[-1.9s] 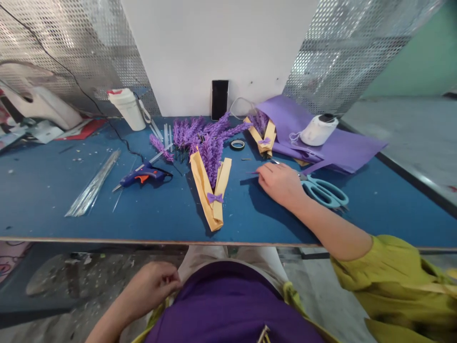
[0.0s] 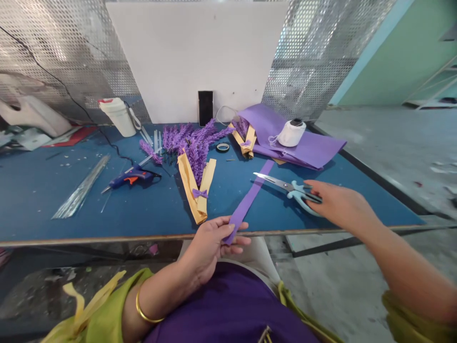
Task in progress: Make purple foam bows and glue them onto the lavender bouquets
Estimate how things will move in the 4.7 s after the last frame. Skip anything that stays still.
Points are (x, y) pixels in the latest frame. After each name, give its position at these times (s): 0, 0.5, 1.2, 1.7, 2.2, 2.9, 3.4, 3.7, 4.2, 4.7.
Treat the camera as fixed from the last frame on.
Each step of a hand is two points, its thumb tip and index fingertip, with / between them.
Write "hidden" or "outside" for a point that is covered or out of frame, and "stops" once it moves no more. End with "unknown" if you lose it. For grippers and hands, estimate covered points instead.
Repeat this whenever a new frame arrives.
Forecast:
long purple foam strip: (247, 201) (250, 192) (257, 187) (258, 192) (263, 188) (267, 190) stops
light blue scissors: (293, 190) (291, 217) (272, 206) (279, 213) (307, 302) (301, 290) stops
left hand: (236, 224)/(242, 221) (245, 209)/(243, 212) (240, 204)/(240, 202) (260, 225)/(255, 228) (272, 221)/(267, 223) (277, 224)/(272, 226) stops
right hand: (306, 199)/(302, 186) (276, 235)/(279, 220) (254, 219)/(263, 211) (267, 226)/(271, 219) (307, 333)/(296, 292) (295, 311)/(286, 284) (292, 306)/(284, 280) (293, 307)/(284, 281) stops

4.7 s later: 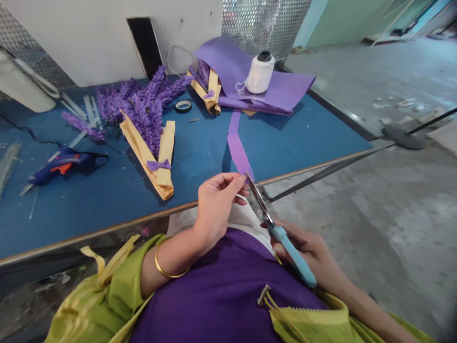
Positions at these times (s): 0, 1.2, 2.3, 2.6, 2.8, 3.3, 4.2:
long purple foam strip: (235, 143) (233, 143) (228, 140) stops
light blue scissors: (275, 230) (272, 229) (268, 222) stops
left hand: (248, 175)/(245, 181) (246, 176)/(242, 182) (242, 170)/(239, 178) (238, 170)/(236, 178) stops
right hand: (269, 243)/(259, 229) (266, 244)/(259, 227) (263, 237)/(255, 223) (262, 238)/(254, 222) (262, 238)/(253, 221) (261, 238)/(252, 223) (260, 237)/(255, 229)

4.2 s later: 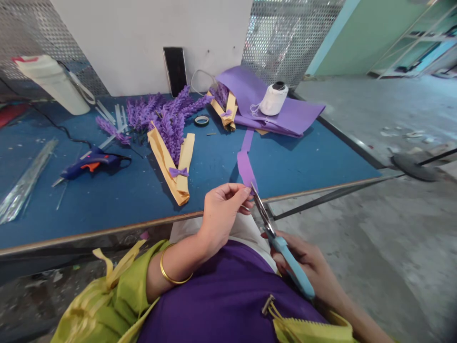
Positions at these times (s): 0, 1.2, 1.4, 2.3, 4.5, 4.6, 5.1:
long purple foam strip: (243, 159) (246, 159) (246, 159) (238, 158) (245, 120) (258, 136) (245, 154)
light blue scissors: (276, 239) (274, 238) (273, 238) (285, 245) (263, 164) (254, 155) (253, 167)
left hand: (252, 187)/(250, 192) (254, 189)/(251, 194) (254, 190)/(251, 195) (241, 183)/(244, 187) (231, 188)/(227, 189) (229, 189)/(223, 189) (232, 186)/(228, 189)
right hand: (270, 253)/(264, 245) (269, 252)/(261, 240) (269, 252)/(261, 241) (286, 264)/(273, 247) (255, 169)/(267, 169) (253, 163)/(264, 162) (243, 186)/(247, 179)

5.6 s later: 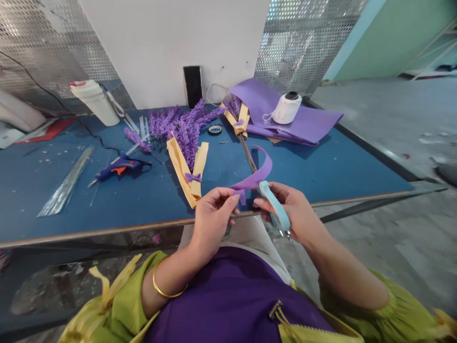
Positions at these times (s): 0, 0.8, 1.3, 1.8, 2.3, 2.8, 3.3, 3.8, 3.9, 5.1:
long purple foam strip: (261, 172) (269, 102) (265, 114) stops
light blue scissors: (261, 185) (319, 104) (268, 182) (264, 181) (263, 179) (288, 173) (294, 178) (269, 190) (267, 193) (257, 203)
small purple foam square: (241, 196) (249, 191) (250, 200) (251, 202) (254, 204) (273, 191) (277, 196) (260, 210) (259, 217) (238, 220)
tiny purple foam scrap: hidden hidden hidden hidden hidden (251, 185) (240, 183) (230, 180) stops
left hand: (242, 195)/(238, 197) (250, 188)/(245, 193) (253, 196)/(251, 199) (249, 198)/(249, 201) (250, 198)/(248, 202) (246, 189)/(253, 184) (232, 181)/(235, 172) (262, 209)/(260, 207) (260, 211)/(257, 212) (242, 223)/(237, 225)
right hand: (252, 203)/(258, 195) (308, 117)/(315, 107) (251, 202)/(255, 184) (250, 200)/(252, 185) (253, 200)/(251, 186) (270, 188)/(273, 177) (274, 191)/(280, 179) (257, 213)/(260, 191) (254, 217)/(256, 194) (242, 226)/(245, 209)

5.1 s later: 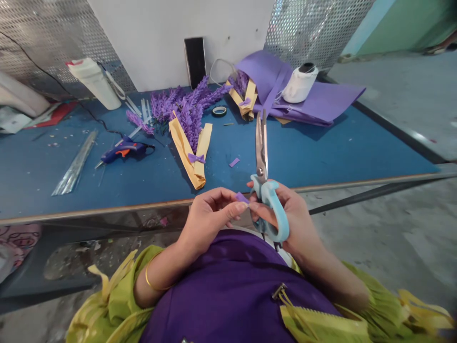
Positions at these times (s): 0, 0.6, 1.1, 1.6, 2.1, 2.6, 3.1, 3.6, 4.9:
left hand: (246, 200)/(240, 203) (241, 200)/(239, 204) (237, 195)/(235, 198) (239, 200)/(235, 200) (240, 200)/(235, 199) (245, 200)/(240, 205) (249, 200)/(241, 208) (245, 202)/(241, 206) (245, 201)/(239, 203)
right hand: (246, 203)/(249, 188) (239, 207)/(244, 190) (244, 206)/(247, 187) (242, 208)/(246, 187) (238, 208)/(247, 188) (242, 212)/(248, 187) (244, 211)/(249, 185) (244, 208)/(248, 186) (244, 199)/(248, 184)

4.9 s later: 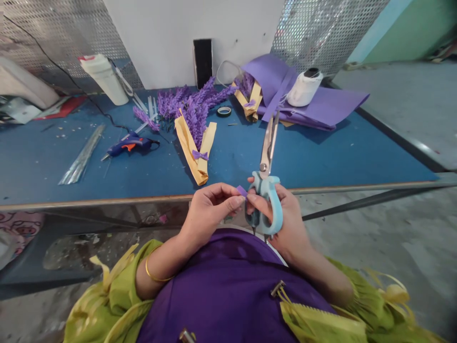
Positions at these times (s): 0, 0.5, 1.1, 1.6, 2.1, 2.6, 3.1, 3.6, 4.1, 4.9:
light blue scissors: (264, 177) (262, 182) (271, 204) (267, 224) (267, 222) (265, 222) (264, 220) (263, 221) (261, 221) (282, 189)
small purple foam square: (242, 191) (242, 194) (220, 163) (216, 156) (215, 160) (215, 161) (215, 161) (218, 164) (217, 164) (213, 165)
left hand: (247, 197)/(241, 199) (249, 194)/(243, 196) (226, 157)/(223, 166) (221, 149)/(219, 158) (217, 156)/(216, 162) (216, 158)/(215, 164) (217, 157)/(218, 165) (219, 159)/(220, 166) (218, 159)/(220, 166) (214, 156)/(212, 164)
right hand: (246, 195)/(250, 182) (243, 201)/(247, 185) (267, 227)/(255, 203) (272, 243)/(250, 222) (266, 239)/(256, 229) (262, 240)/(255, 229) (263, 240)/(252, 224) (263, 239)/(252, 226) (260, 238)/(251, 227) (265, 214)/(263, 195)

